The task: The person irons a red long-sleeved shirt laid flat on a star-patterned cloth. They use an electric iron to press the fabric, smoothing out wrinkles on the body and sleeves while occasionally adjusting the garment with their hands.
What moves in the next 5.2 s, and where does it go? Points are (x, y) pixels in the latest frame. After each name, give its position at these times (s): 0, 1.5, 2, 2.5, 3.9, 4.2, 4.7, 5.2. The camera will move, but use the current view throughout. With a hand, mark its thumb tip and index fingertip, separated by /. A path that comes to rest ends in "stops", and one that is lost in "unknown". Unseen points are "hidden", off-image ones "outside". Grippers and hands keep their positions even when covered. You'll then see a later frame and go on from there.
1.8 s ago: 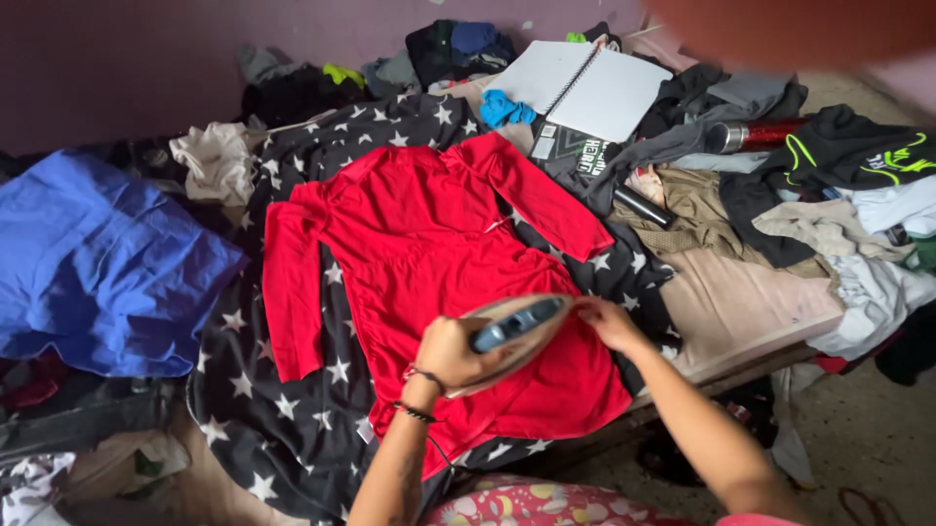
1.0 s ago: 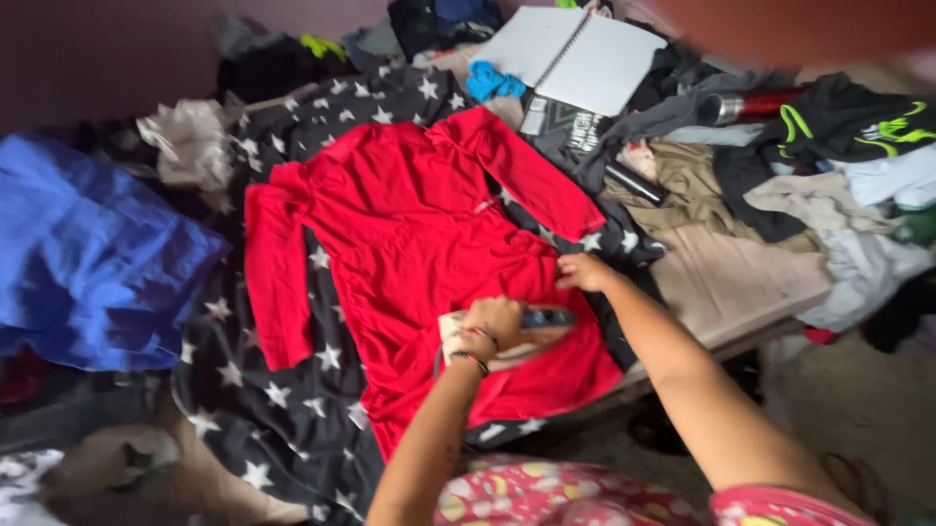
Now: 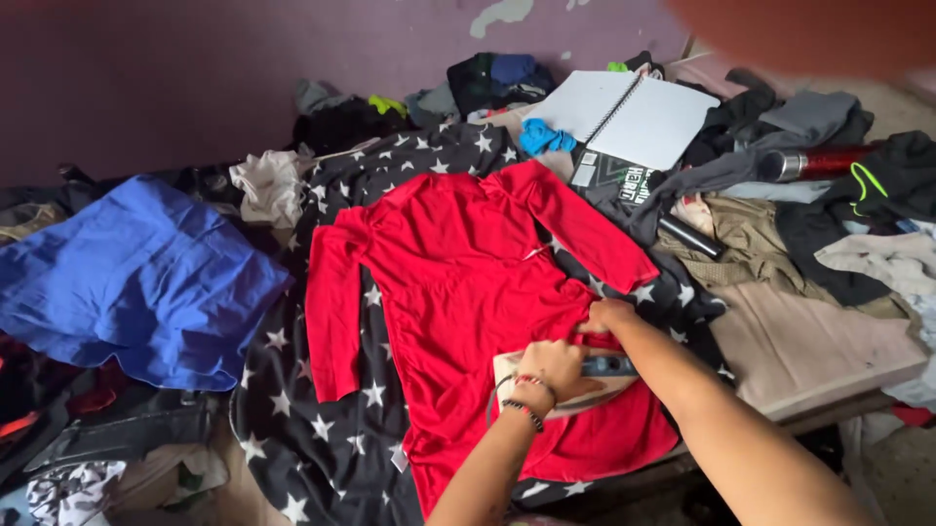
cream and blue electric iron: (566, 377) (548, 362) (550, 391) (549, 419) (568, 408) (560, 393) (502, 289) (503, 284)
red long-sleeved shirt: (480, 300) (480, 287) (485, 277) (484, 286) (494, 283) (487, 281) (480, 262) (480, 262)
left hand: (602, 391)/(603, 357) (580, 371)/(563, 345) (579, 407)/(563, 377) (571, 424)/(563, 398) (587, 429)/(575, 409) (569, 388)/(546, 385) (506, 285)/(492, 302) (527, 307)/(507, 286)
right hand: (576, 332)/(597, 316) (577, 325)/(588, 312) (587, 305)/(585, 297) (587, 314)/(588, 305) (596, 312)/(600, 305) (590, 310)/(598, 305) (578, 318)/(576, 317) (505, 309)/(501, 301)

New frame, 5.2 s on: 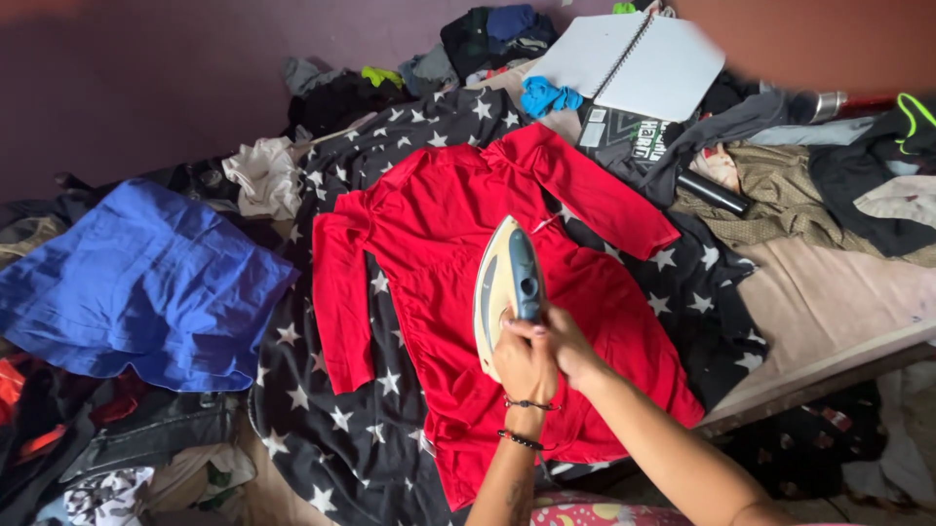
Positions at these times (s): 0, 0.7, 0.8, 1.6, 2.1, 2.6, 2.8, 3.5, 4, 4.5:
cream and blue electric iron: (509, 295) (549, 276) (538, 277) (496, 317) (533, 277) (506, 311) (492, 338) (536, 271) (529, 284) (509, 345)
left hand: (537, 321)/(513, 298) (494, 400)/(464, 365) (491, 406)/(453, 366) (464, 403)/(430, 389) (491, 417)/(436, 386) (494, 420)/(428, 383) stops
right hand: (513, 323)/(509, 311) (539, 272)/(549, 267) (529, 256)/(541, 268) (474, 338)/(461, 311) (504, 273)/(509, 249) (482, 326)/(469, 296) (461, 355)/(449, 323) (509, 272)/(508, 242) (502, 294)/(491, 255) (478, 358)/(467, 328)

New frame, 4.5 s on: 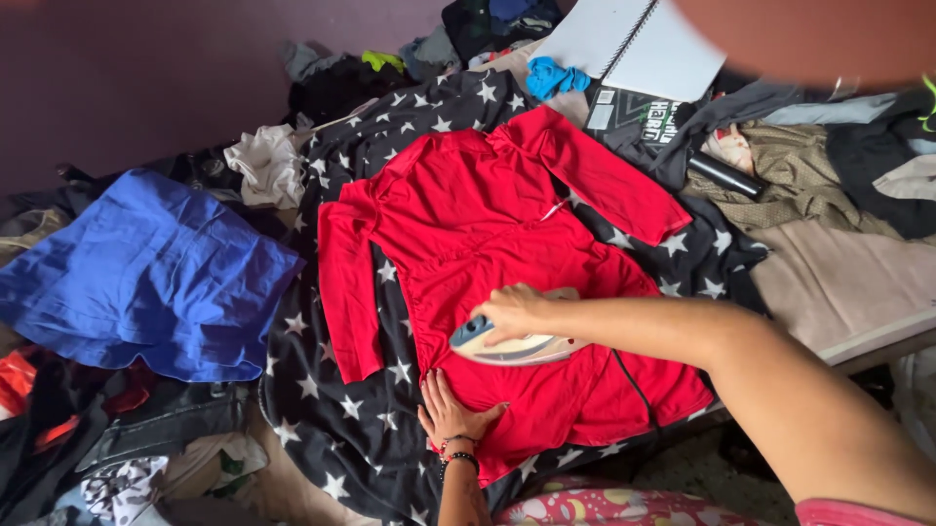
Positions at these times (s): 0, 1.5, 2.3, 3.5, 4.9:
cream and blue electric iron: (519, 332) (583, 265) (715, 253) (765, 308) (775, 311)
left hand: (509, 407)/(435, 369) (505, 406)/(433, 371) (506, 412)/(434, 376) (496, 398)/(432, 370) (451, 291)/(424, 264)
right hand: (489, 346)/(477, 317) (606, 268)/(608, 260) (714, 274)/(744, 265) (708, 354)/(733, 318) (534, 226)/(531, 209)

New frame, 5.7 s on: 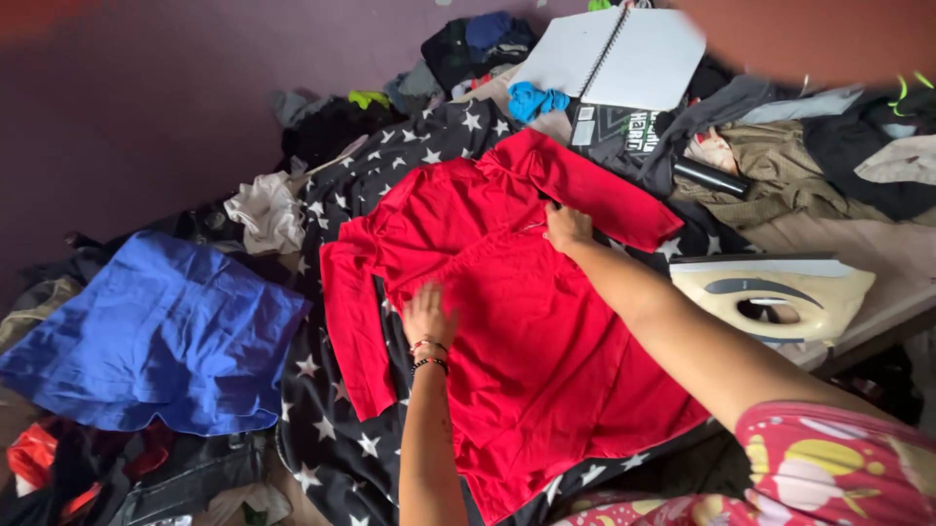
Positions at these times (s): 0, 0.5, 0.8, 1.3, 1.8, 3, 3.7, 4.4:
red long-sleeved shirt: (500, 288) (501, 280) (505, 270) (503, 270) (500, 269) (505, 270) (502, 273) (512, 264)
left hand: (461, 308)/(439, 278) (495, 319)/(474, 286) (509, 347)/(484, 313) (536, 385)/(504, 350) (537, 372)/(474, 351) (472, 384)/(425, 317) (445, 387)/(430, 394) (455, 397)/(451, 395)
right hand: (542, 231)/(549, 211) (526, 264)/(528, 236) (543, 265)/(544, 223) (567, 321)/(573, 274) (539, 226)/(547, 211) (517, 264)/(528, 223) (589, 337)/(590, 325) (643, 337)/(640, 314)

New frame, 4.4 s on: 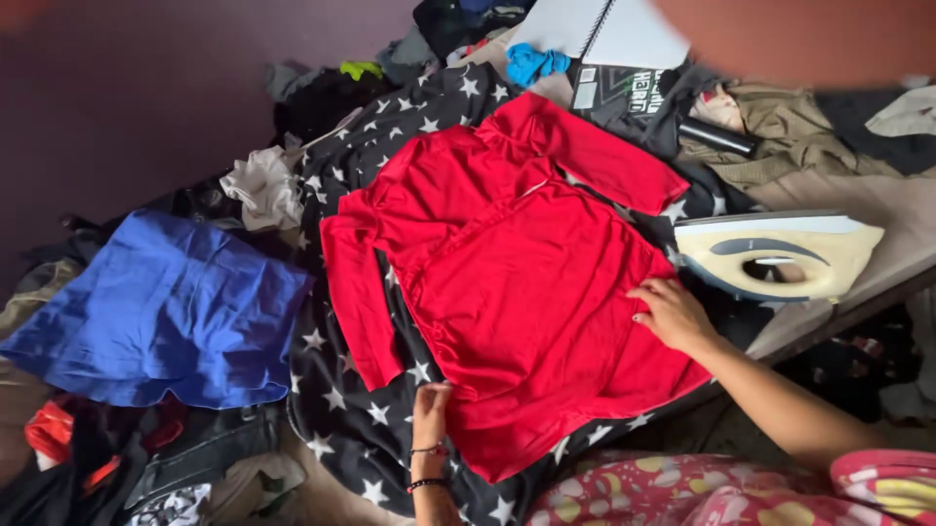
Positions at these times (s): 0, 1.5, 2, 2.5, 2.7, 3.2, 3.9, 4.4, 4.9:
left hand: (451, 384)/(447, 381) (516, 354)/(503, 329) (527, 372)/(512, 349) (515, 429)/(504, 435) (490, 416)/(482, 415) (448, 371)/(440, 379) (430, 393)/(431, 395) (429, 380)/(412, 382) (520, 381)/(463, 347)
right hand: (638, 317)/(634, 294) (595, 412)/(586, 410) (588, 424)/(565, 409) (515, 389)/(509, 389) (463, 371)/(447, 359) (420, 339)/(413, 328) (392, 312)/(400, 301) (424, 350)/(417, 330) (549, 337)/(547, 281)

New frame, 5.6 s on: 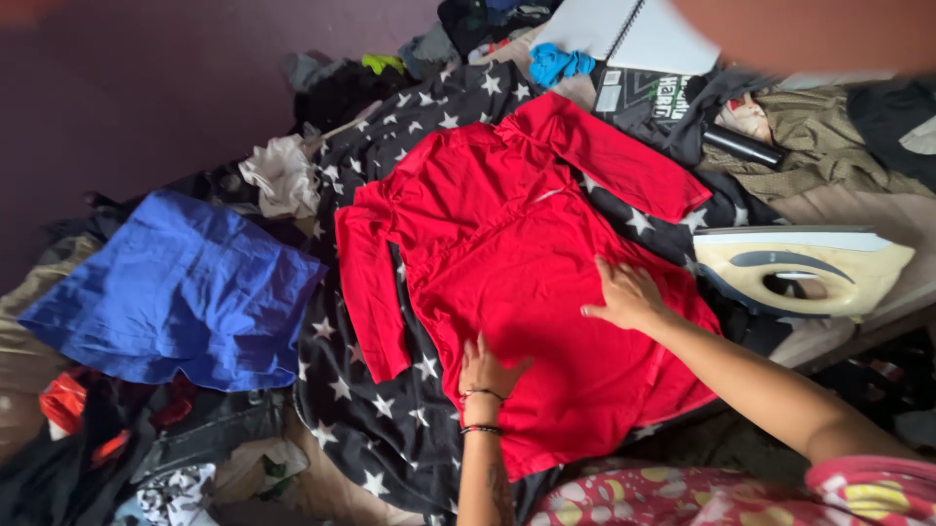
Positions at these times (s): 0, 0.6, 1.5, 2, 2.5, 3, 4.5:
left hand: (533, 361)/(478, 325) (493, 324)/(448, 303) (516, 367)/(471, 344) (545, 346)/(510, 323) (520, 304)/(492, 277) (496, 311)/(451, 287) (496, 279)/(467, 256)
right hand: (583, 312)/(601, 252) (552, 275)/(564, 232) (592, 321)/(601, 276) (564, 328)/(568, 283) (527, 290)/(523, 250) (571, 260)/(568, 221) (541, 255)/(542, 223)

